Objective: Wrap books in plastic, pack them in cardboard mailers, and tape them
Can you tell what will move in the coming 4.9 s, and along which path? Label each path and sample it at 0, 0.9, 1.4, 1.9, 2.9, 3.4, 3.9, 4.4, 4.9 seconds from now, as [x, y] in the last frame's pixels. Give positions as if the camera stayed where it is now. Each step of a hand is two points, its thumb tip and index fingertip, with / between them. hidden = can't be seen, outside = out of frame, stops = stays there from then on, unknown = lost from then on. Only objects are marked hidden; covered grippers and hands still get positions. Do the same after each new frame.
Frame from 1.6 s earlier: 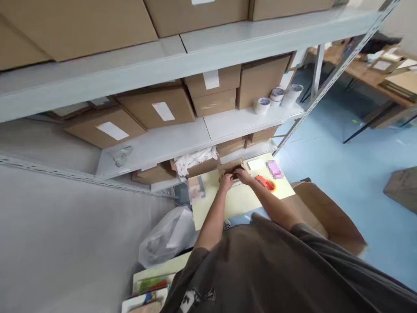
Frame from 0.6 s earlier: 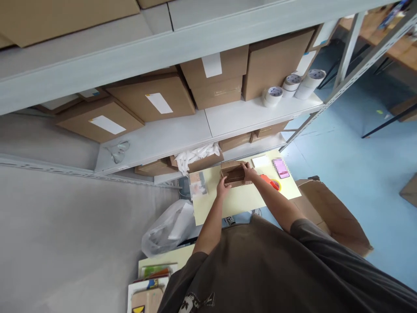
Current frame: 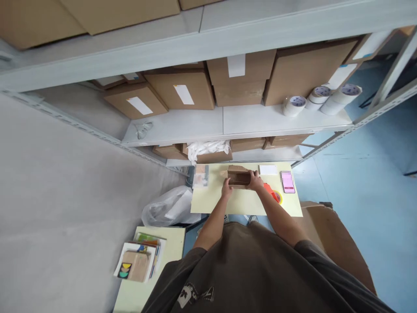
plastic-wrapped book: [201, 176] [201, 176] [201, 176] [194, 179] [239, 177] [234, 181] [236, 179] [236, 179] hidden
left hand: [233, 187]/[230, 177] [207, 184]/[206, 178] [198, 182]/[196, 179] [191, 188]/[192, 185] [230, 194]/[221, 177] [229, 191]/[217, 176] [233, 196]/[226, 177] [227, 184]/[223, 174] [231, 175]/[230, 173]
right hand: [245, 188]/[248, 172] [222, 181]/[222, 173] [206, 186]/[210, 178] [195, 180]/[200, 176] [247, 174]/[242, 169] [245, 176]/[243, 169] [250, 183]/[253, 176] [245, 186]/[248, 180] [248, 184]/[249, 177]

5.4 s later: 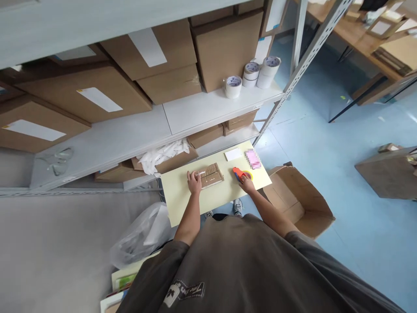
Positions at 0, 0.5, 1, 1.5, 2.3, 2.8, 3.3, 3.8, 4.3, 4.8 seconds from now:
small brown cardboard box: [210, 176] [220, 177] [219, 179] [220, 181] [222, 181] [222, 181] [222, 180] [222, 179] [222, 176] [210, 179]
orange and blue tape dispenser: [241, 175] [244, 168] [226, 175] [225, 175] [227, 174] [228, 174] [226, 173] [227, 173] [253, 167] [230, 172]
left hand: [198, 175]/[196, 172] [210, 175]/[208, 172] [209, 173]/[209, 172] [214, 171]/[215, 172] [207, 174]/[210, 176] [195, 181]/[199, 182] unknown
right hand: [240, 183]/[239, 177] [244, 174]/[245, 171] [225, 180]/[227, 176] [226, 181]/[226, 177] [227, 179]/[228, 175] [228, 180]/[233, 175] [225, 178]/[229, 173] [224, 178]/[229, 174] [250, 170]/[257, 167] [227, 175]/[235, 172]

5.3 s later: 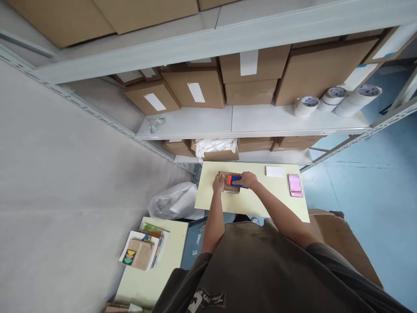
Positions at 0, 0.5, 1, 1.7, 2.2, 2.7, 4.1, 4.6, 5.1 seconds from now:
small brown cardboard box: [229, 183] [242, 182] [235, 179] [238, 182] [256, 185] [243, 179] [242, 183] [245, 181] [246, 173]
orange and blue tape dispenser: [235, 181] [255, 179] [263, 181] [243, 179] [293, 191] [262, 178] [265, 190] [278, 194] [278, 194]
left hand: [223, 175]/[221, 175] [234, 173]/[233, 177] [226, 171]/[225, 175] [228, 176]/[227, 177] [246, 179]/[244, 179] [232, 173]/[229, 172] [236, 175]/[235, 174] [239, 175]/[240, 178] [245, 180]/[239, 177]
right hand: [232, 184]/[241, 181] [253, 181]/[261, 179] [258, 182]/[266, 184] [241, 182]/[247, 177] [290, 193]/[299, 194] [260, 181]/[269, 181] [263, 190]/[267, 191] [255, 181]/[255, 176] [255, 189]/[255, 179]

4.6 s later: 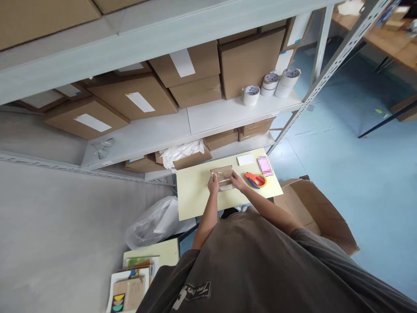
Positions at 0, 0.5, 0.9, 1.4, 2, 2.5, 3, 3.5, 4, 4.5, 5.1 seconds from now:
folded strip of white labels: [246, 159] [246, 159] [246, 159] [244, 158] [244, 160] [244, 160] [245, 155] [254, 154] [244, 159] [245, 164] [252, 159]
left hand: [214, 174]/[216, 177] [221, 177]/[216, 176] [219, 173]/[212, 166] [241, 161]/[239, 156] [239, 161]/[237, 160] [239, 159]/[239, 157] [239, 160]/[236, 150] [250, 154]/[248, 153] [251, 158]/[250, 158] [248, 160]/[246, 160] [248, 158]/[248, 151]
right hand: [229, 176]/[229, 171] [232, 183]/[230, 173] [238, 176]/[237, 164] [249, 166]/[250, 157] [246, 169]/[245, 161] [251, 158]/[253, 157] [252, 153]/[254, 157] [267, 150]/[270, 154] [256, 157]/[253, 148] [257, 159]/[255, 160] [258, 163]/[253, 164]

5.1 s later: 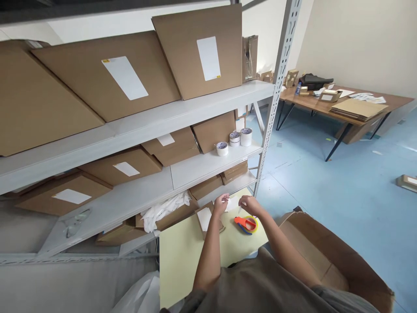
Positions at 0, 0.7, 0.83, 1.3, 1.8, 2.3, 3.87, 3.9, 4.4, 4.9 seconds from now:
folded strip of white labels: [240, 201] [229, 206] stops
single white shipping label: [229, 204] [199, 211] [200, 211] [206, 210] [213, 228] [208, 233] [168, 231] [167, 231] [201, 224] [209, 220]
left hand: [232, 202]/[231, 194] [204, 217]/[204, 216] [204, 216]/[205, 215] [210, 217]/[209, 214] [216, 226]/[214, 223] [203, 236]/[209, 232] [138, 253]/[143, 252] [142, 250]/[146, 249] [206, 239]/[198, 223] [209, 227]/[211, 232]
right hand: [242, 205]/[238, 207] [218, 216]/[218, 210] [217, 221]/[217, 218] [218, 221]/[219, 223] [213, 227]/[214, 228] [212, 234]/[214, 234] unknown

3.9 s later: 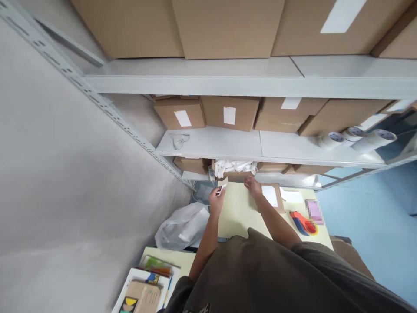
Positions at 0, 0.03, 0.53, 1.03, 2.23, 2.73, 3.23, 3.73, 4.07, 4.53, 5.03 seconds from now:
small brown cardboard box: [272, 197] [272, 197] [272, 197] [272, 197] [265, 194] [250, 193] [260, 187] [333, 220] [360, 255] [333, 260] [333, 260]
single white shipping label: [242, 184] [242, 184] [273, 196] [274, 195] [269, 194] hidden hidden hidden hidden hidden hidden
left hand: [225, 187]/[224, 188] [228, 187]/[227, 188] [273, 211]/[267, 193] [272, 202]/[272, 206] [273, 206]/[271, 194] [253, 198]/[244, 189] [262, 195]/[256, 182] [346, 230]/[343, 210] [388, 271]/[383, 249] [367, 241]/[363, 229] [321, 216]/[320, 207]

